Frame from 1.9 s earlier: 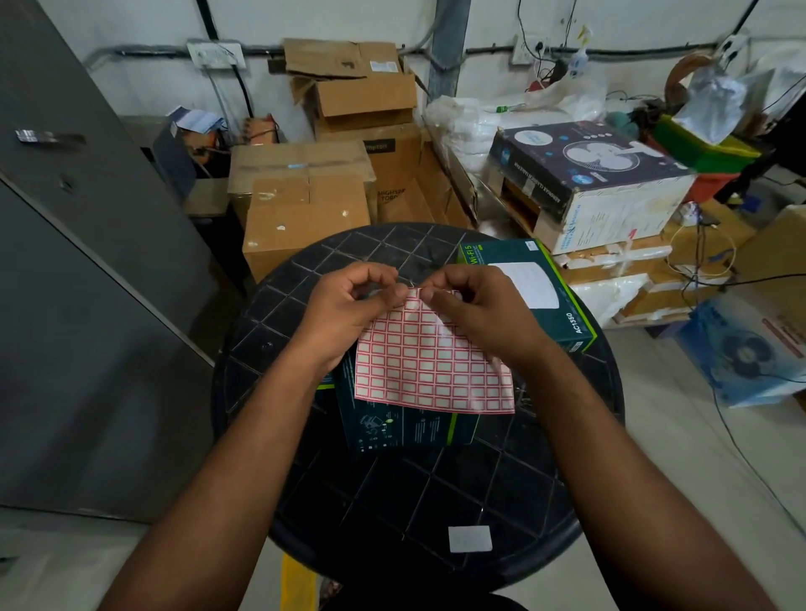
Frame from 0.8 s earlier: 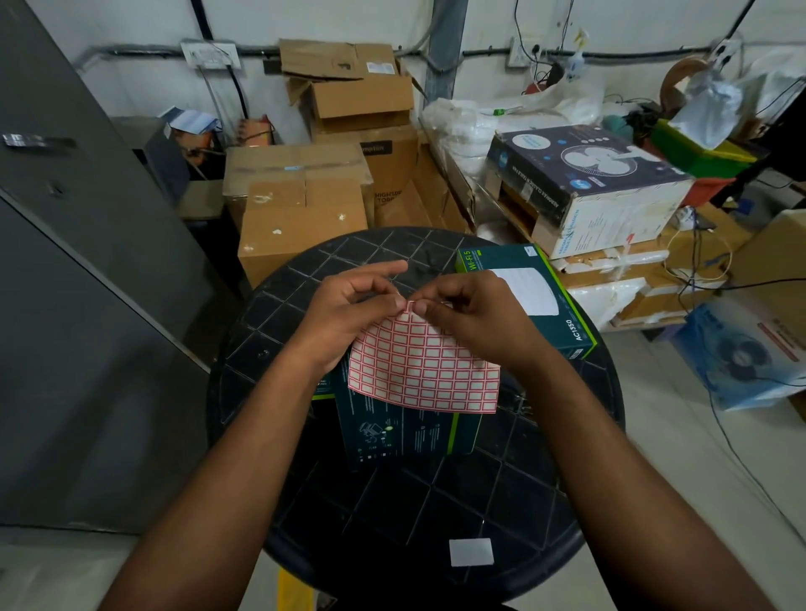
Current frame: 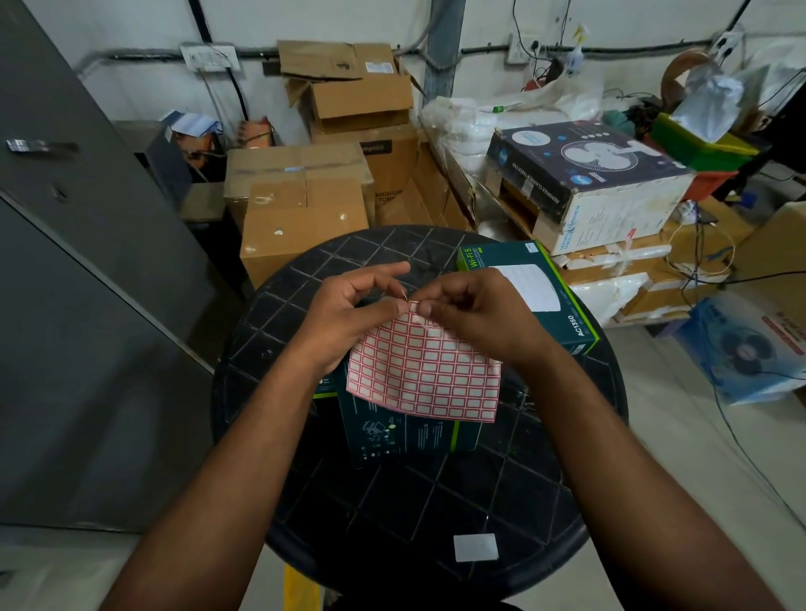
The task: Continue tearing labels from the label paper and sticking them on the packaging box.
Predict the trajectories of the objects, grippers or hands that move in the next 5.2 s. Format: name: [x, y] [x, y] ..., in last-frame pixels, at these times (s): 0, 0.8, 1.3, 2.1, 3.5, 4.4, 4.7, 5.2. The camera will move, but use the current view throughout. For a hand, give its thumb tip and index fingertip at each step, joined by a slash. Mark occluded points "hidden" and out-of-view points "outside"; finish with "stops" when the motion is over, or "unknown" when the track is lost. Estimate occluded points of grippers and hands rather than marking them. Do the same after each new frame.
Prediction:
sheet of red-bordered white labels: [419, 364] [419, 358] [414, 353] [412, 350] [417, 357] [422, 352] [421, 353] [490, 420]
left hand: [405, 308]/[404, 300] [406, 306]/[409, 308] [407, 306]/[412, 304] [404, 297]/[411, 296] [417, 315]/[421, 307] [424, 320]/[430, 302] [422, 321]/[424, 308] [437, 308]/[427, 302]
right hand: [423, 305]/[412, 303] [427, 301]/[427, 292] [421, 301]/[418, 295] [417, 288]/[419, 299] [426, 292]/[421, 305] [443, 289]/[436, 302] [447, 283]/[444, 297] [508, 368]/[506, 374]

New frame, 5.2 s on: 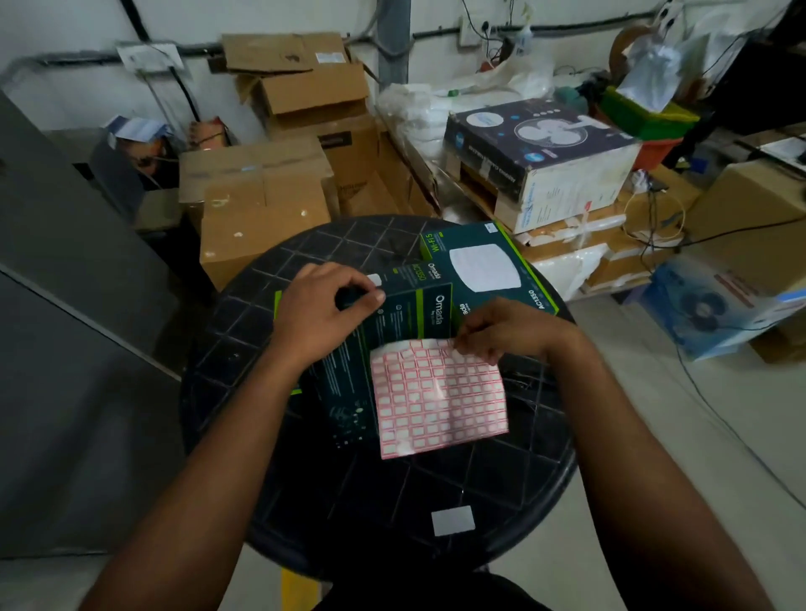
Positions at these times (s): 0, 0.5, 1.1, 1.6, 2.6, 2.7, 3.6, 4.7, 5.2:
sheet of red-bordered white labels: [437, 396] [495, 439] [495, 454] stops
dark green Omada packaging box: [363, 359] [387, 357] [375, 367] [365, 378] [356, 378] [356, 380] [360, 377] [364, 369] [366, 364]
left hand: [381, 293]/[373, 288] [384, 319]/[368, 296] [358, 333]/[360, 302] [358, 333]/[360, 304] [359, 330]/[363, 302] [359, 330]/[363, 303] [361, 334]/[361, 306] [330, 337]/[328, 320] [308, 337]/[306, 318]
right hand: [460, 345]/[459, 351] [503, 398]/[505, 408] [396, 295]/[393, 296] [380, 317]/[388, 318] [378, 319]/[385, 321] [379, 320]/[387, 320] [377, 322]/[377, 320] [387, 315]/[391, 305] [406, 309]/[405, 291]

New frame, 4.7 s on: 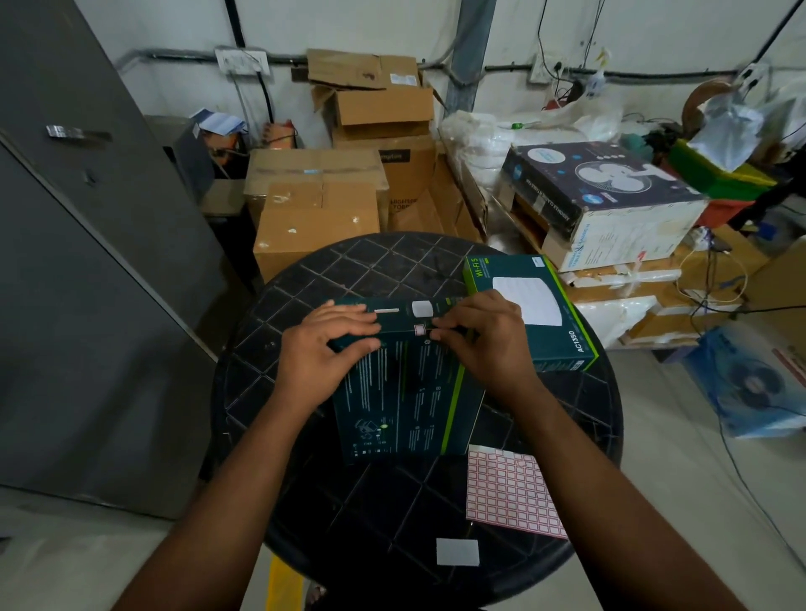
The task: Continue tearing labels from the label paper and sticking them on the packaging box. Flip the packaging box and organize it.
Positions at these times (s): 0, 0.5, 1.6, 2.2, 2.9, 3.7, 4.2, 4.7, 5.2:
dark green Omada packaging box: [403, 378] [405, 374] [402, 382] [405, 379] [414, 380] [418, 341] [403, 362] [409, 364] [402, 379]
left hand: [375, 342]/[376, 324] [354, 338]/[357, 319] [360, 358]/[352, 313] [350, 341]/[359, 325] [420, 340]/[421, 331] [390, 335]/[374, 276] [338, 406]/[345, 346] [370, 379]/[354, 330] [370, 373]/[360, 328]
right hand: [433, 330]/[438, 321] [451, 328]/[454, 310] [432, 344]/[430, 318] [472, 332]/[476, 324] [474, 373]/[484, 321] [449, 365]/[449, 282] [475, 354]/[456, 295] [478, 358]/[472, 274] [432, 370]/[417, 297]

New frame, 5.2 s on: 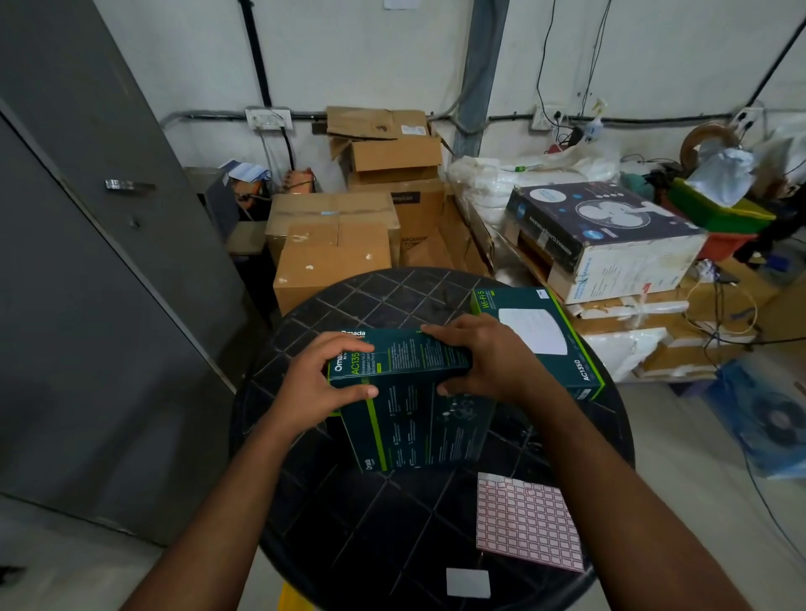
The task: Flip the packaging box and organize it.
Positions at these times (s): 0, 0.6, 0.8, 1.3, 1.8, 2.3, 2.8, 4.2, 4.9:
sheet of red-bordered white labels: [526, 522] [526, 522] [526, 522] [527, 513] [516, 483] [448, 393] [433, 415] [419, 380] [407, 398]
dark green Omada packaging box: [411, 401] [421, 398] [428, 394] stops
left hand: [380, 391]/[372, 351] [382, 383]/[385, 343] [388, 411]/[382, 346] [395, 414]/[406, 351] [450, 395]/[440, 350] [407, 363]/[411, 370] [411, 367]/[417, 358] [400, 346]/[407, 342] [396, 350]/[406, 343]
right hand: [437, 390]/[424, 324] [521, 430]/[528, 416] [504, 509]/[514, 460] [509, 523]/[515, 471] [509, 482]/[498, 459] [462, 364]/[458, 350] [439, 369]/[433, 358] [439, 327]/[430, 307] [420, 338]/[414, 330]

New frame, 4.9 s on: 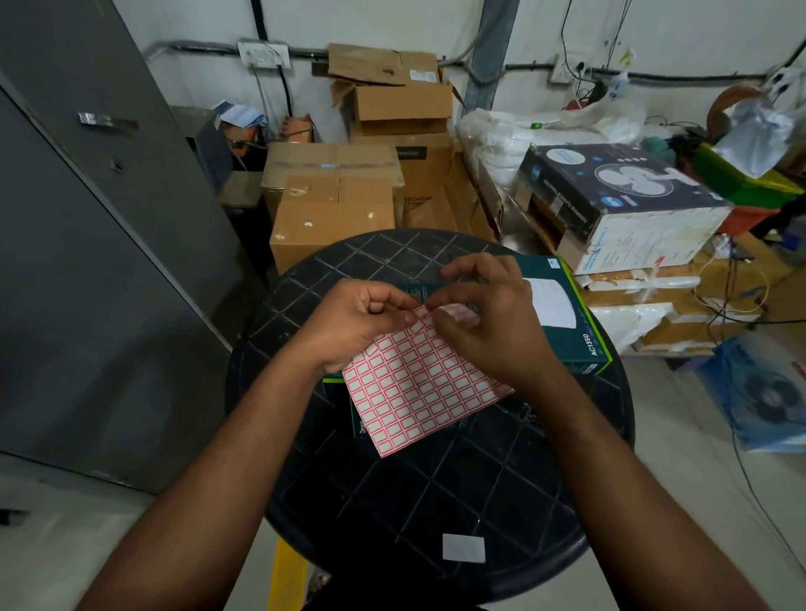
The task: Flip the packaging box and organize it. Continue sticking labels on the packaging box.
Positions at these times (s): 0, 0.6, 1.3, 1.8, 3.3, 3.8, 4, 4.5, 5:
sheet of red-bordered white labels: [422, 378] [409, 374] [400, 385] [412, 386] [501, 470] stops
dark green Omada packaging box: [419, 295] [419, 295] [419, 295] [419, 295] [433, 369] [422, 370] [422, 369] stops
left hand: [406, 321]/[417, 313] [409, 321]/[418, 310] [415, 334]/[420, 314] [419, 334]/[418, 312] [410, 330]/[412, 315] [411, 320]/[417, 309] [412, 317]/[417, 306] stops
right hand: [433, 310]/[427, 301] [429, 312]/[431, 314] [439, 307]/[434, 317] [456, 340]/[454, 340] [452, 314]/[452, 318] [443, 335]/[441, 321] [440, 331]/[440, 316] [436, 325]/[434, 305] [428, 313]/[431, 295]

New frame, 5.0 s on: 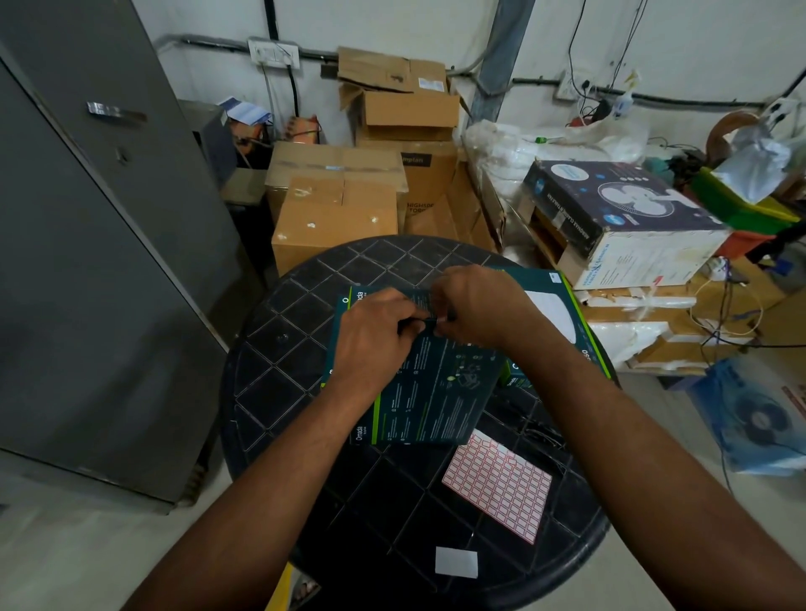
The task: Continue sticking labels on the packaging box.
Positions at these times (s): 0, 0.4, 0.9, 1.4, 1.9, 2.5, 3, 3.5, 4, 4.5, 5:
dark green Omada packaging box: [422, 377] [428, 376] [422, 377] [426, 375] [428, 371] [430, 372] stops
left hand: [419, 321]/[425, 313] [422, 328]/[427, 320] [423, 335]/[426, 327] [420, 334]/[426, 327] [419, 333]/[427, 321] [415, 332]/[423, 315] [393, 330]/[397, 307] [366, 331]/[369, 315] [360, 330]/[366, 313] [348, 335]/[357, 307] [347, 326]/[356, 315]
right hand: [435, 324]/[438, 306] [442, 325]/[446, 300] [444, 342]/[448, 335] [441, 333]/[446, 327] [444, 327]/[446, 328] [450, 328]/[451, 310] [460, 324]/[465, 319] [487, 332]/[492, 319] [508, 337]/[514, 324] stops

